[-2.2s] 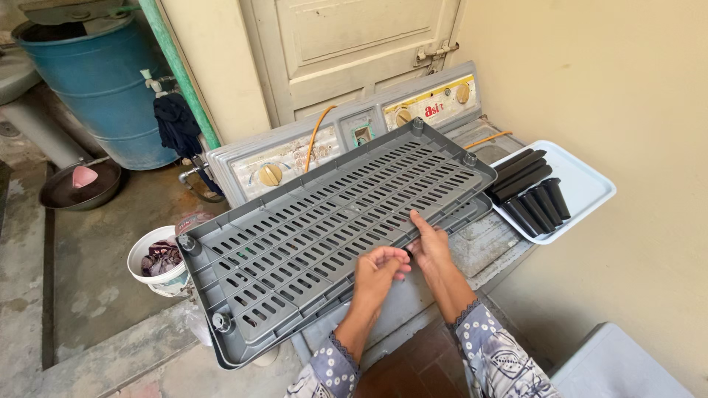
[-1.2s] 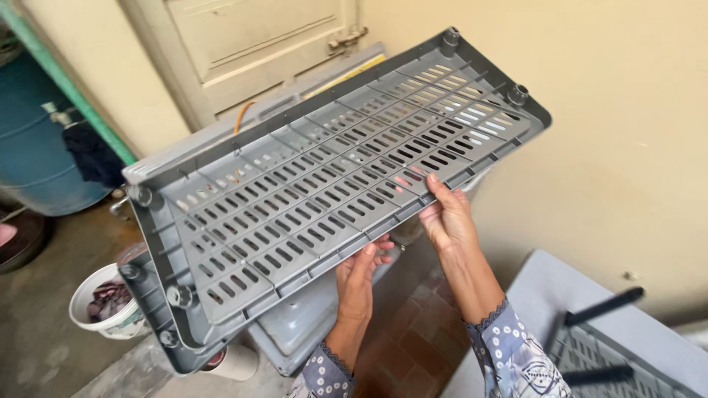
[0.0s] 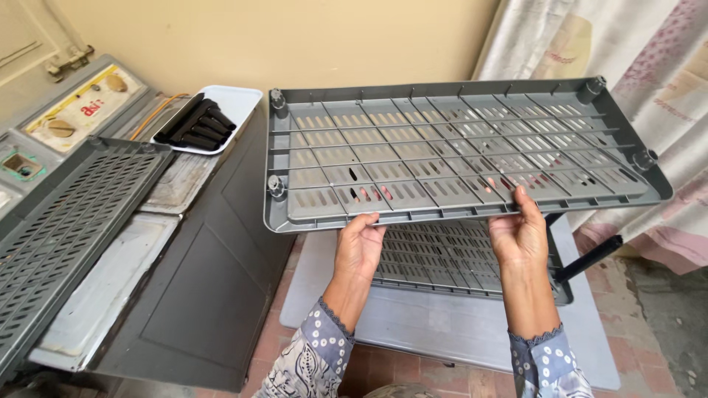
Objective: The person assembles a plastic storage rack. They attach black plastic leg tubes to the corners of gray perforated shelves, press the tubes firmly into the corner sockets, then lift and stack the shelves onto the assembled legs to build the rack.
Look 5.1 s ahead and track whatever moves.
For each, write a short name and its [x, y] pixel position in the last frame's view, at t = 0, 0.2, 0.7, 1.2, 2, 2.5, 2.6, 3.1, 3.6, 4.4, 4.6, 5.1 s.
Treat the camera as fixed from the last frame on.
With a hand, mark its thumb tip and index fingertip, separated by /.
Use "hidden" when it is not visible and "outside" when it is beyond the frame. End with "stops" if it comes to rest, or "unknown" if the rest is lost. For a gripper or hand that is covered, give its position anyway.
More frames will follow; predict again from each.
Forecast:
gray perforated plastic shelf: [454, 155] [475, 163] [482, 182] [480, 189] [489, 185] [476, 194] [474, 193] [472, 189] [467, 192] stops
left hand: [373, 216]/[362, 186] [394, 218]/[386, 188] [407, 222]/[405, 199] [444, 218]/[438, 202] [431, 221]/[418, 200] [451, 232]/[425, 207] [451, 233]/[427, 207] [459, 228]/[437, 205] [454, 233]/[431, 210] stops
right hand: [520, 190]/[520, 184] [537, 201]/[540, 196] [537, 219]/[543, 212] [551, 226]/[540, 221] [649, 229]/[641, 217] [639, 236]/[627, 231] [635, 236]/[624, 232] [634, 234]/[626, 230] [628, 234]/[621, 229] [642, 230]/[615, 233] stops

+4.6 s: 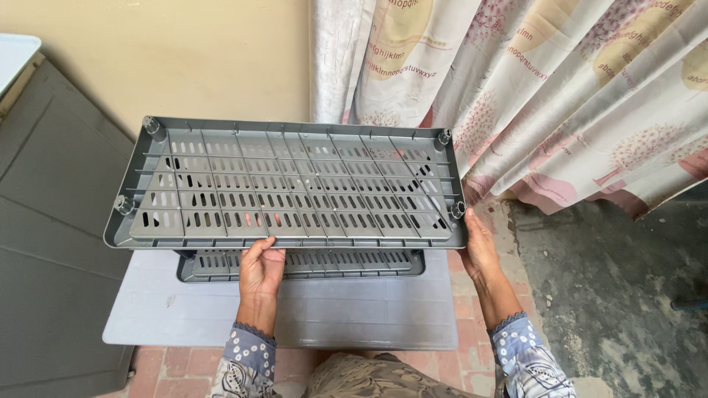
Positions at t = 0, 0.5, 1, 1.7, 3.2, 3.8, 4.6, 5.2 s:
gray perforated plastic shelf: [292, 184] [298, 185] [300, 184] [332, 194] [397, 185] [401, 188] [392, 191] [401, 196]
left hand: [271, 239]/[252, 213] [274, 239]/[255, 214] [319, 242]/[313, 245] [442, 246]/[441, 244] [425, 230]/[421, 226] [426, 231]/[422, 231] [419, 238]/[414, 239] [415, 242]/[415, 245]
right hand: [470, 211]/[454, 209] [471, 212]/[456, 208] [474, 211]/[454, 211] [470, 214]/[453, 214] [443, 231]/[445, 209] [446, 230]/[452, 212] [457, 208]/[435, 201] [447, 200]/[427, 209]

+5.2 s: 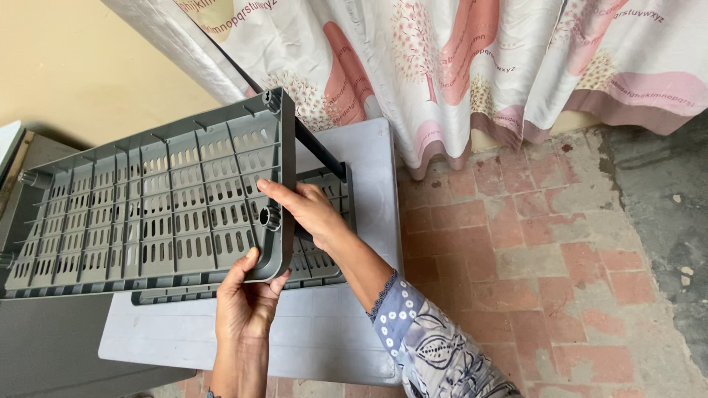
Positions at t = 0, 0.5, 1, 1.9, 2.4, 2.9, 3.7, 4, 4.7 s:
gray perforated plastic shelf: [153, 208] [129, 219] [114, 219] [154, 206] [158, 203] [152, 220] [144, 236] [138, 236] [150, 242]
left hand: [251, 253]/[255, 255] [249, 260]/[255, 256] [323, 271]/[332, 256] [298, 141]/[287, 144] [300, 148]/[286, 152] [298, 156]/[287, 153] [299, 163]/[286, 160] [301, 161]/[288, 156] [302, 170]/[287, 158]
right hand: [265, 185]/[263, 201] [262, 194]/[265, 213] [313, 154]/[301, 162] [299, 150]/[293, 123] [302, 153]/[291, 121] [259, 116]/[270, 150] [259, 133]/[269, 149] [267, 130]/[279, 147] [277, 122]/[291, 140]

